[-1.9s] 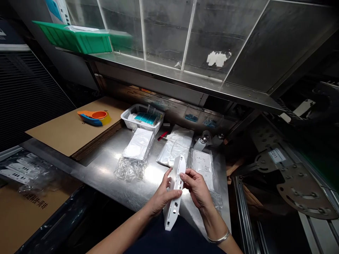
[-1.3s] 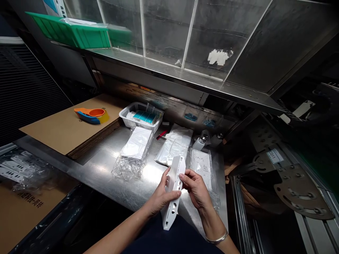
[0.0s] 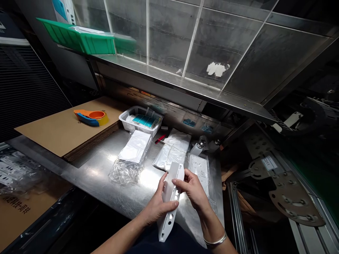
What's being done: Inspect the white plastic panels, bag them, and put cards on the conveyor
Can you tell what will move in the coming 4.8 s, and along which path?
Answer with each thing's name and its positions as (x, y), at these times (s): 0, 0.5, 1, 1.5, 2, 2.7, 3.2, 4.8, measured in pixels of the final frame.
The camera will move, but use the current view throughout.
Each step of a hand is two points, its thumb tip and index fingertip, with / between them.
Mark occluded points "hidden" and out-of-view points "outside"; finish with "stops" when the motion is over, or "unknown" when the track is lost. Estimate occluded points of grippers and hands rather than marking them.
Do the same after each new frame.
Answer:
white plastic panel: (171, 200) (171, 203) (171, 177) (162, 172) (157, 163) (147, 156) (144, 158) (166, 177)
left hand: (177, 202)/(165, 173) (178, 205)/(167, 175) (169, 197)/(165, 169) (161, 171)/(158, 158) (142, 151)/(157, 156) (134, 154)/(150, 146) (129, 154)/(143, 146) (165, 175)/(167, 167)
right hand: (175, 178)/(177, 177) (180, 172)/(180, 180) (172, 194)/(176, 193) (182, 187)/(182, 174) (168, 202)/(171, 214) (150, 185)/(147, 181) (146, 197)/(143, 193) (184, 149)/(183, 154)

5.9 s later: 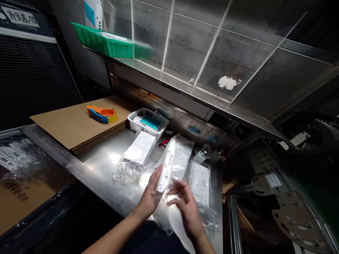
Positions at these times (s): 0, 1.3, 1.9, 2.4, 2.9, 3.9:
white plastic panel: (167, 167) (201, 183) stops
clear plastic bag: (172, 206) (200, 197) stops
left hand: (175, 194)/(175, 173) (177, 211)/(177, 210) (167, 193)/(167, 195) stops
right hand: (170, 200)/(171, 188) (219, 206)/(222, 203) stops

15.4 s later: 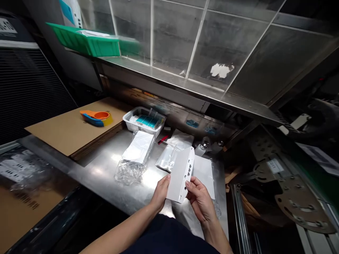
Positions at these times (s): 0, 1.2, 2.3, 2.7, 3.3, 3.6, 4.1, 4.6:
white plastic panel: (181, 174) (178, 183) (177, 202) (176, 190) (166, 166) (163, 163) (157, 158) (150, 159)
left hand: (170, 173)/(177, 175) (169, 176)/(167, 166) (180, 200)/(170, 173) (177, 201)/(167, 168) (153, 150)/(168, 159) (149, 150)/(166, 157) (145, 153)/(158, 147) (138, 154)/(153, 145)
right hand: (188, 182)/(186, 177) (180, 193)/(179, 191) (181, 172)/(184, 182) (176, 197)/(177, 185) (183, 188)/(180, 185) (165, 206)/(166, 217) (162, 186)/(157, 185) (152, 191)/(148, 188)

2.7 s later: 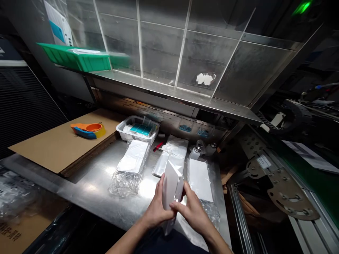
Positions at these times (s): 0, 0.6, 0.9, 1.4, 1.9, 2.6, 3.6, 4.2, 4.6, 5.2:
white plastic panel: (172, 194) (162, 172) (159, 170) (150, 164) (145, 166) (145, 200) (164, 177) (158, 181) (139, 162) (140, 145)
clear plastic bag: hidden hidden hidden hidden hidden (170, 160) (168, 177) (157, 175) (136, 175) (139, 146)
left hand: (175, 206)/(163, 174) (148, 157)/(164, 165) (144, 158)/(161, 163) (140, 161)/(152, 153) (133, 163)/(147, 153) (141, 196)/(150, 194) (157, 164)/(168, 166) (141, 179)/(167, 181) (133, 162)/(135, 158) unknown
right hand: (173, 202)/(174, 189) (179, 192)/(176, 190) (163, 212)/(165, 224) (158, 192)/(153, 192) (148, 198)/(145, 195) (169, 173)/(170, 174) (171, 165)/(169, 166) (153, 162)/(153, 165) (158, 227)/(148, 217) (271, 150)/(273, 147)

